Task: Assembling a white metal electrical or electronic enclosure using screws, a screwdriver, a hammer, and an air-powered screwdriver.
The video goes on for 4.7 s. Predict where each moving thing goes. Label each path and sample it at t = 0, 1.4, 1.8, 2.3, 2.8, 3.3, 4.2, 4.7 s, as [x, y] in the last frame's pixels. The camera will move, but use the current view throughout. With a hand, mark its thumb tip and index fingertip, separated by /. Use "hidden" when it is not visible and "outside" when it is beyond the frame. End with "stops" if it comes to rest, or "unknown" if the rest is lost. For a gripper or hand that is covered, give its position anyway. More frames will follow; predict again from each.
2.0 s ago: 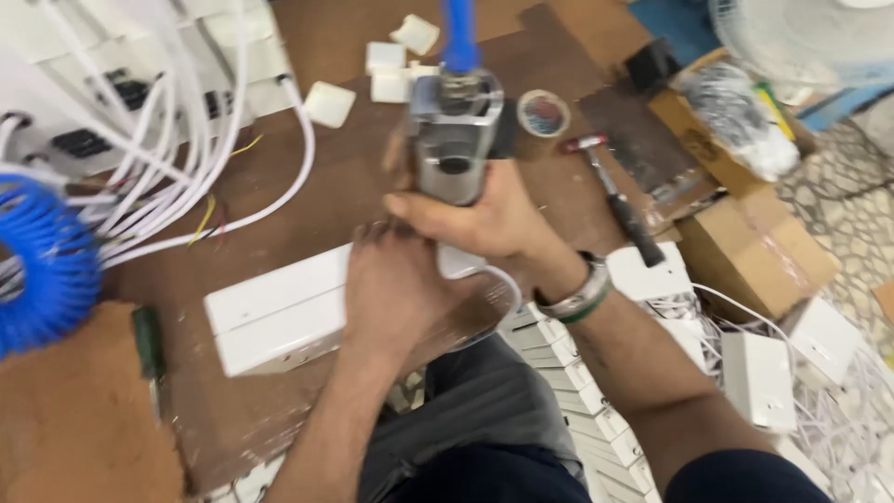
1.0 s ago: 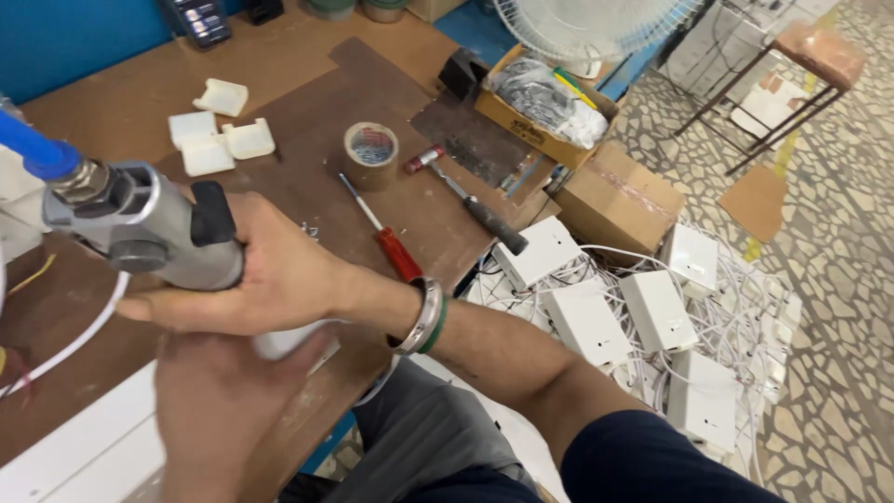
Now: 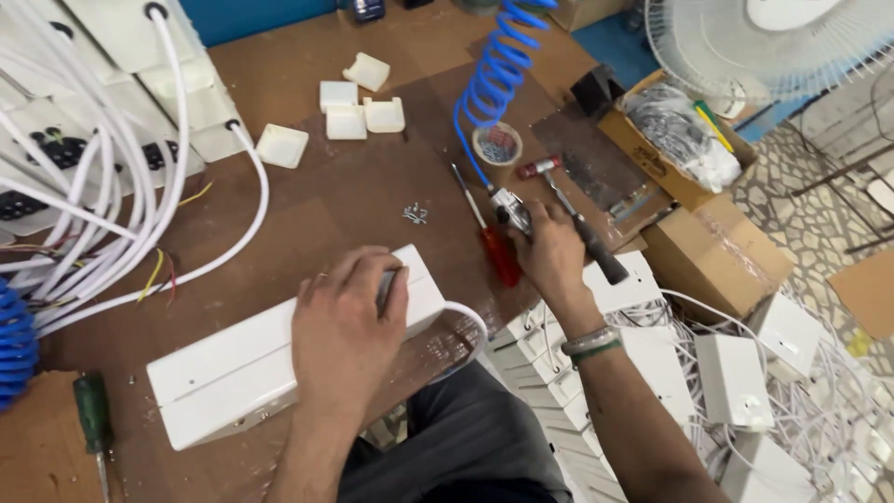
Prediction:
silver pneumatic screwdriver: [517, 217] [506, 246] [506, 246] [506, 246] [506, 246] [508, 233] [327, 376] [305, 384]
small metal screw: hidden hidden hidden [422, 247] [437, 425] [408, 431] [353, 442] [350, 437]
left hand: [407, 274]/[398, 267] [359, 281]/[355, 279] [323, 436]/[310, 434] [387, 452]/[370, 440] [433, 441]/[427, 426] [361, 450]/[381, 470] [355, 458]/[358, 450] [341, 454]/[348, 441]
right hand: [511, 236]/[525, 211] [423, 206]/[428, 197] [426, 228]/[419, 216] [428, 256]/[425, 246] [456, 421]/[445, 386] [508, 250]/[521, 228] [410, 315]/[364, 298] [400, 333]/[350, 309]

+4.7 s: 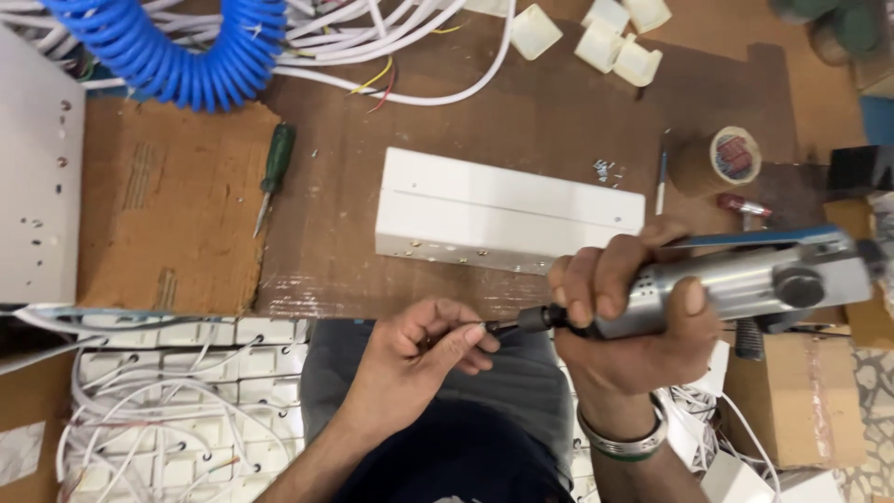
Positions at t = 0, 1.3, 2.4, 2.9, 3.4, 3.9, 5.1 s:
silver pneumatic screwdriver: [705, 291] [671, 211] outside outside outside outside outside
small metal screw: [486, 328] [421, 305] hidden hidden hidden hidden hidden
left hand: [474, 337]/[481, 330] [440, 306]/[415, 242] [486, 239]/[439, 150] [485, 240]/[440, 159] [485, 239]/[440, 148] stops
right hand: [693, 290]/[652, 232] [618, 229]/[558, 153] [416, 86]/[394, 21] [412, 101]/[404, 33] [412, 108]/[420, 62] stops

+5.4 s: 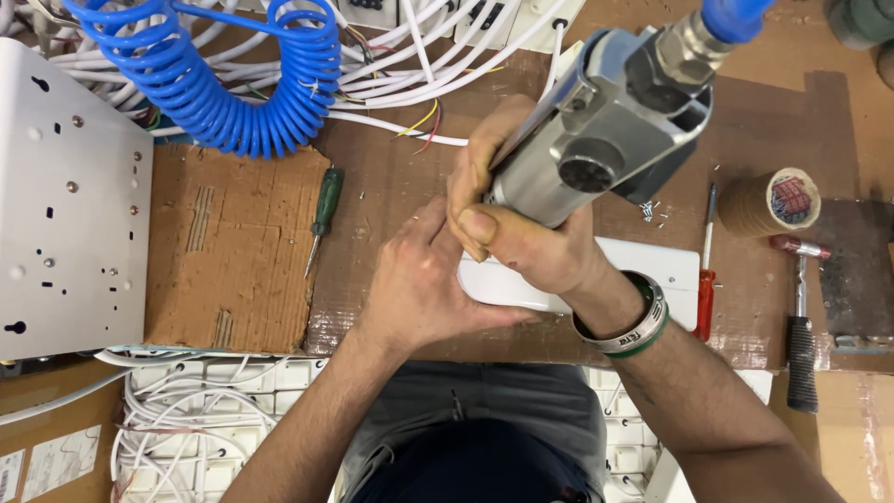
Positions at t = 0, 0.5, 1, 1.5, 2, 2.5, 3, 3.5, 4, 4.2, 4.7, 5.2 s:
white metal enclosure: [556, 289] [555, 292] [557, 294] [580, 291] [551, 330] [534, 361] [528, 360] [537, 273] [549, 238] [538, 246] [511, 277] [517, 285]
silver pneumatic screwdriver: [576, 151] [562, 155] [562, 161] [542, 135] outside [790, 313] [771, 328] stops
left hand: [522, 307]/[484, 213] [522, 310]/[481, 209] [525, 309]/[482, 205] [527, 320]/[493, 220] [503, 368]/[469, 268] [421, 338]/[418, 315] [394, 344]/[417, 340] [479, 325]/[445, 232] [476, 292]/[436, 179] [482, 254]/[435, 167] [569, 342]/[528, 197] [595, 342]/[561, 237]
right hand: [463, 222]/[478, 176] [455, 225]/[470, 179] [453, 231]/[469, 186] [457, 212]/[469, 153] [859, 349]/outside [765, 332]/[820, 324] [678, 357]/[634, 335] [584, 329]/[687, 258] [622, 294]/[682, 227] [734, 243]/[650, 197] [731, 316]/[639, 258] [709, 304]/[754, 291]

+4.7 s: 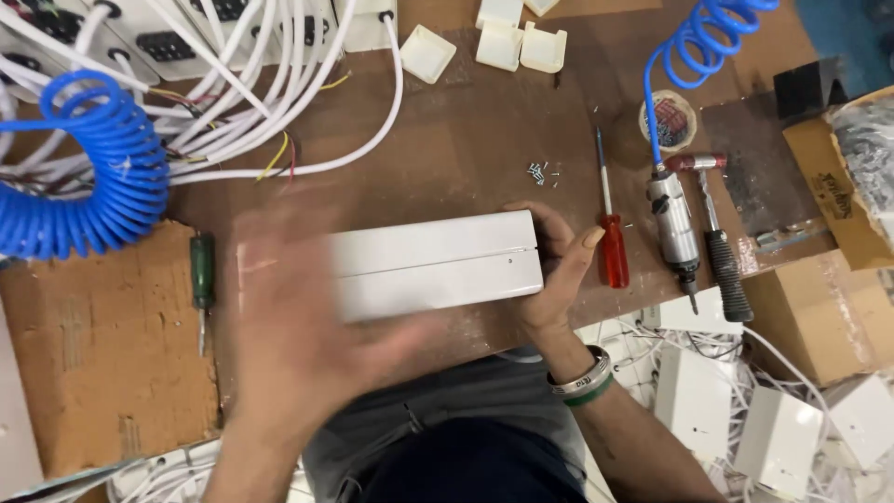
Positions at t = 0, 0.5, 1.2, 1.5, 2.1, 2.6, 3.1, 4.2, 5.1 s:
red-tipped hammer: [714, 231] [714, 231] [744, 229] [654, 421] [433, 459] [329, 457] [314, 357] [149, 229] [580, 322]
left hand: [447, 318]/[347, 189] [489, 306]/[418, 215] [489, 302]/[410, 217] [481, 304]/[406, 208] [475, 297]/[419, 209] [428, 230]/[419, 217] [505, 323]/[424, 224] [474, 287]/[421, 220] [487, 305]/[406, 223]
right hand: [597, 240]/[512, 209] [605, 229]/[637, 204] [726, 239]/[735, 244] [573, 420]/[552, 407] [471, 463]/[461, 424] [444, 369]/[399, 365] [429, 337]/[369, 279] [249, 172]/[244, 144] [590, 313]/[552, 353]

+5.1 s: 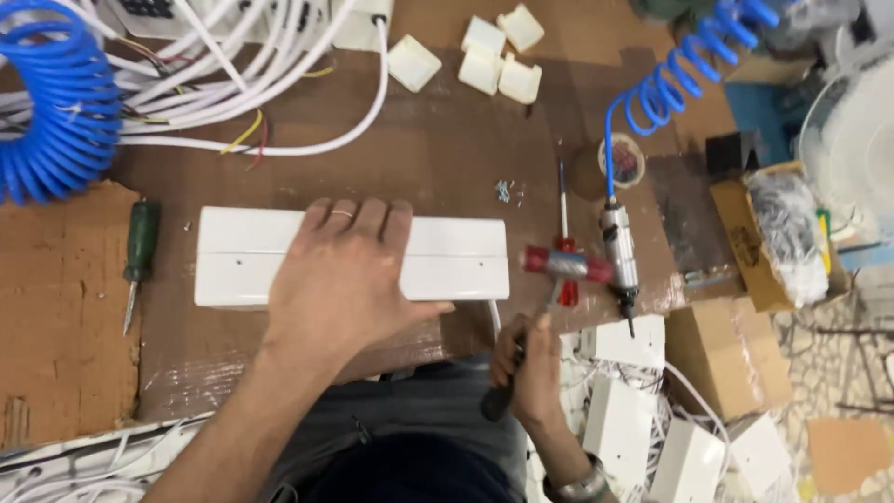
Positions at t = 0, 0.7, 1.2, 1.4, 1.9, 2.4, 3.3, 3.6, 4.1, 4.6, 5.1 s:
white metal enclosure: [352, 258] [356, 262] [361, 264] [354, 265] [360, 264] [356, 261] [359, 260] [364, 260] [367, 262] stops
red-tipped hammer: [538, 321] [540, 316] [550, 306] [667, 274] [672, 263] [665, 277] stops
small metal screw: hidden hidden hidden hidden hidden hidden hidden hidden [507, 237] [489, 261] [487, 266]
left hand: [455, 296]/[384, 209] [449, 304]/[390, 214] [447, 302]/[398, 218] [457, 302]/[391, 210] [464, 305]/[392, 214] [463, 301]/[393, 209] [458, 302]/[390, 217] [461, 302]/[394, 222] [467, 301]/[395, 222] [462, 303]/[400, 228] [461, 307]/[398, 232]
right hand: [547, 314]/[510, 352] [549, 313]/[511, 349] [567, 307]/[524, 334] [651, 282]/[672, 249] [678, 265]/[684, 253] [586, 260]/[587, 248] [590, 269]/[590, 269] [597, 265]/[603, 260] [514, 252]/[514, 230] [502, 265]/[503, 261] [504, 271]/[496, 260]

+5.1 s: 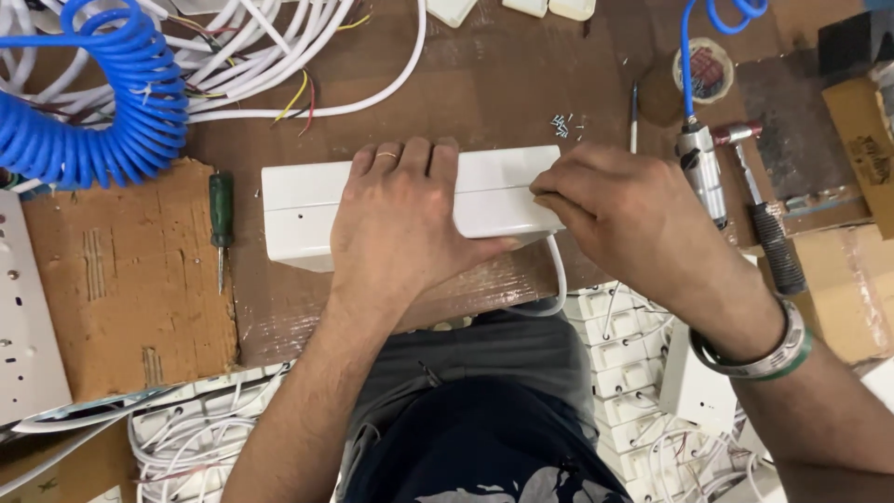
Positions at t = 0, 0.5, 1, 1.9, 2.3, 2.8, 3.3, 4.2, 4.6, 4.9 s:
white metal enclosure: [412, 205] [411, 202] [417, 194] [415, 200] [411, 200] [395, 177] [345, 126] stops
small metal screw: [534, 196] [534, 187] [540, 186] [539, 188] [532, 189] [516, 151] [460, 86] [458, 75] [459, 79] [449, 84]
left hand: [510, 243]/[437, 167] [509, 241]/[438, 152] [517, 243]/[440, 160] [512, 241]/[441, 161] [509, 239]/[437, 155] [494, 203]/[412, 116] [450, 154]/[357, 60] [440, 151]/[364, 74] [431, 157]/[362, 73] [432, 154]/[362, 64]
right hand: [553, 200]/[543, 188] [546, 191]/[549, 185] [558, 191]/[556, 184] [557, 196]/[550, 191] [552, 200]/[542, 187] [529, 160]/[525, 150] [472, 94]/[470, 82] [467, 94]/[462, 74] [464, 98]/[462, 71] [460, 105]/[453, 81]

